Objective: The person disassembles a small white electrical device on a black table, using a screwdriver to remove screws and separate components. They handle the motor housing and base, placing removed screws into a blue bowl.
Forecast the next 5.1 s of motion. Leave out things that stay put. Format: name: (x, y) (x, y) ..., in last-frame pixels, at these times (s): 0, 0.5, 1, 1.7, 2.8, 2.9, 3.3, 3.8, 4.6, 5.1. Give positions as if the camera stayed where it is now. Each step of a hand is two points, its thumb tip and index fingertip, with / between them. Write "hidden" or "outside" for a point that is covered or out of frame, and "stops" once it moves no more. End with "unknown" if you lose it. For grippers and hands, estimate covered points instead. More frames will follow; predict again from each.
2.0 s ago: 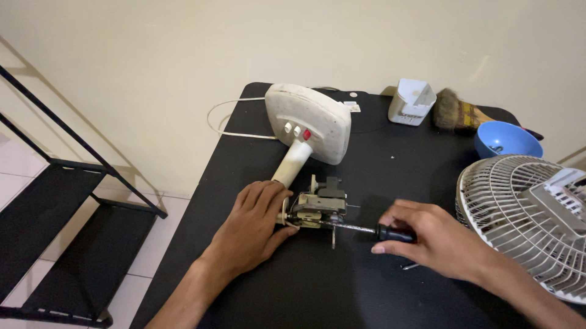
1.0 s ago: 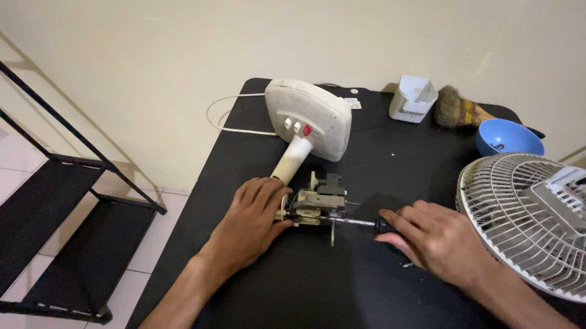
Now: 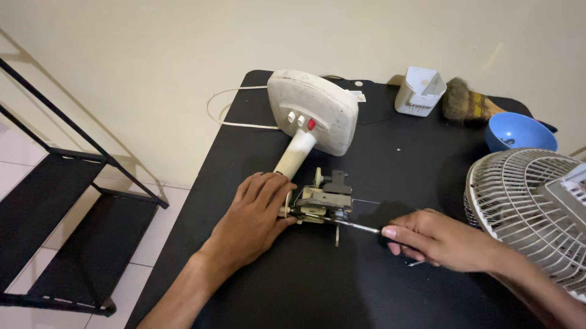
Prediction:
black and red screwdriver: (381, 232) (382, 227) (383, 232) (384, 228) (380, 233) (379, 233) (384, 226) (382, 236) (387, 231) (434, 237)
right hand: (388, 230)/(401, 253) (385, 245)/(398, 220) (391, 220)/(394, 255) (391, 244)/(406, 231) (390, 237)/(405, 253) (379, 240)/(388, 231) (385, 243)/(404, 225) (390, 227)/(390, 256) (385, 254)/(392, 235) (434, 246)/(439, 258)

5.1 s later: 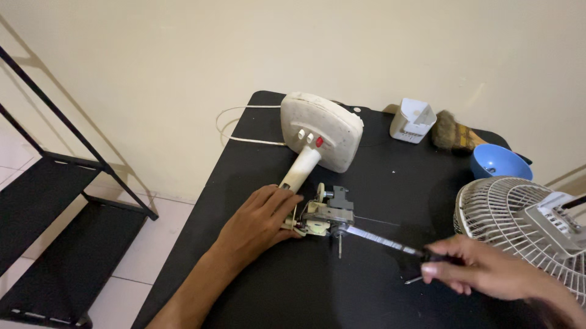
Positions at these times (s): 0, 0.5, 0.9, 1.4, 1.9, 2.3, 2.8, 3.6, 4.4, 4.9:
black and red screwdriver: (421, 254) (391, 226) (382, 227) (369, 211) (353, 192) stops
white fan base with stand: (315, 144) (315, 144) (315, 144) (312, 149) (313, 155) (308, 155) (307, 152) (305, 155) (306, 156) (312, 157)
metal fan motor: (329, 214) (329, 214) (329, 214) (327, 225) (331, 233) (336, 240) (331, 238) (332, 246) (335, 249) (351, 243)
left hand: (299, 238)/(298, 196) (300, 237)/(300, 201) (295, 235)/(300, 202) (297, 242)/(299, 208) (300, 249)/(304, 211) (309, 260)/(306, 215) (301, 239)/(302, 216) (304, 235)/(303, 224) (302, 242)/(306, 227) (305, 238)/(297, 178)
right hand: (421, 263)/(425, 275) (390, 238)/(396, 228) (377, 248)/(382, 196) (337, 259)/(334, 200) (338, 256)/(337, 211) (345, 267)/(340, 217) (348, 270)/(327, 222) (338, 276)/(333, 226) (338, 279)/(334, 225) (359, 271)/(349, 228)

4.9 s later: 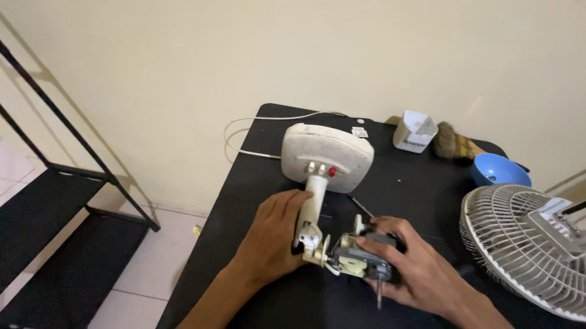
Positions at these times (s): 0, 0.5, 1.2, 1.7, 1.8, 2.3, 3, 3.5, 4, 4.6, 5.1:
metal fan motor: (363, 257) (386, 264) (380, 258) (379, 263) (381, 262) (384, 261) (386, 262) (382, 265) (383, 267) (384, 269) (388, 271)
left hand: (316, 252)/(308, 193) (327, 247)/(325, 214) (348, 234)/(356, 215) (350, 250)/(357, 231) (345, 254)/(356, 233) (354, 258)/(363, 231) (361, 264)/(363, 236) (360, 254)/(359, 233) (360, 258)/(358, 237) (350, 262)/(355, 226) (355, 268)/(363, 238)
right hand: (370, 284)/(360, 241) (387, 293)/(390, 242) (382, 288)/(383, 231) (381, 284)/(385, 233) (381, 283)/(386, 233) (385, 286)/(387, 232) (389, 291)/(387, 236) (377, 290)/(387, 242) (376, 295)/(386, 241) (388, 294)/(389, 241) (415, 287)/(397, 245)

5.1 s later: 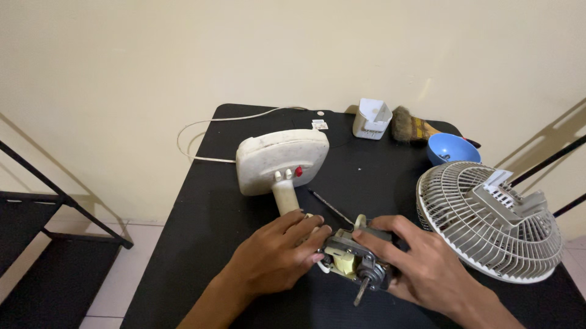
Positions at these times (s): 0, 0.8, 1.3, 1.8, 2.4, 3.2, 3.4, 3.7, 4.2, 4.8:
black and red screwdriver: (339, 214) (339, 214) (339, 214) (376, 224) (413, 228) (419, 268) (416, 269) (413, 268) (412, 268) (413, 255)
metal fan motor: (353, 260) (355, 251) (348, 247) (346, 241) (346, 241) (349, 237) (348, 243) (347, 244) (344, 246) (341, 242)
left hand: (322, 261)/(327, 230) (325, 255)/(323, 233) (324, 257)/(321, 235) (319, 259)/(318, 240) (315, 267)/(317, 242) (318, 261)/(314, 226) (318, 266)/(313, 228) (317, 265)/(312, 228) (315, 266)/(308, 228) (314, 271)/(307, 231)
right hand: (382, 270)/(359, 233) (372, 269)/(361, 226) (369, 274)/(346, 220) (374, 250)/(367, 210) (412, 243)/(410, 233) (422, 275)/(414, 270) (421, 276)/(413, 268) (421, 279)/(420, 275) (423, 274)/(417, 282) (413, 271)/(418, 247)

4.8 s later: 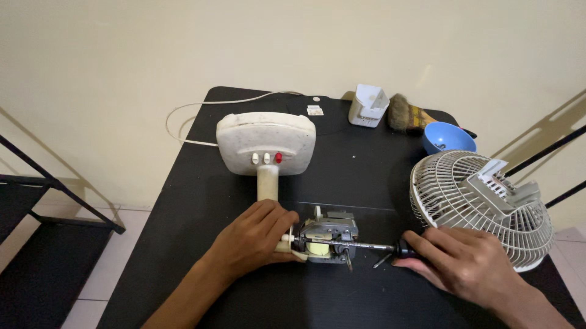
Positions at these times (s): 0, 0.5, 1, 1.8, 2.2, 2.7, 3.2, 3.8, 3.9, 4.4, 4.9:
black and red screwdriver: (397, 249) (394, 252) (395, 250) (394, 243) (392, 244) (393, 241) (394, 243) (397, 248) (398, 249) (400, 251) (414, 254)
right hand: (401, 263)/(407, 238) (403, 247)/(422, 275) (398, 269)/(405, 253) (400, 260)/(403, 237) (398, 233)/(416, 271) (397, 259)/(406, 228) (408, 255)/(412, 234) (416, 263)/(417, 238) (412, 267)/(409, 232) (407, 265)/(410, 238) (418, 272)/(423, 248)

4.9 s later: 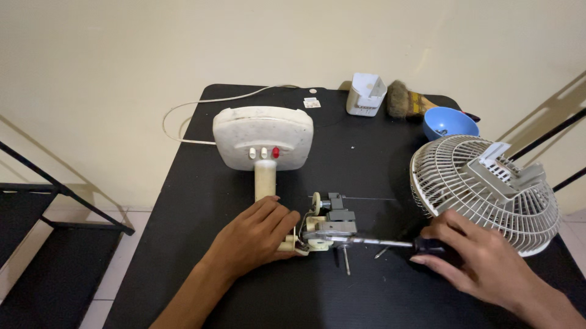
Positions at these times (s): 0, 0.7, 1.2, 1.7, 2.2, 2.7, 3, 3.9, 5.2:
black and red screwdriver: (412, 245) (370, 212) (379, 235) stops
small screw: hidden hidden hidden hidden hidden hidden (402, 221) (470, 131) hidden
left hand: (298, 257)/(295, 218) (309, 264)/(299, 213) (307, 253)/(306, 246) (305, 256)/(305, 250) (312, 260)/(313, 252) (334, 231)/(328, 220) (398, 225)/(393, 224) (399, 165)/(401, 164) (339, 161)/(338, 153)
right hand: (420, 262)/(424, 238) (378, 237)/(372, 213) (380, 238)/(375, 212) (379, 243)/(375, 218) (376, 243)/(376, 215) (376, 247)/(388, 213) (398, 239)/(398, 205) (480, 135)/(479, 130) (382, 171)/(393, 158)

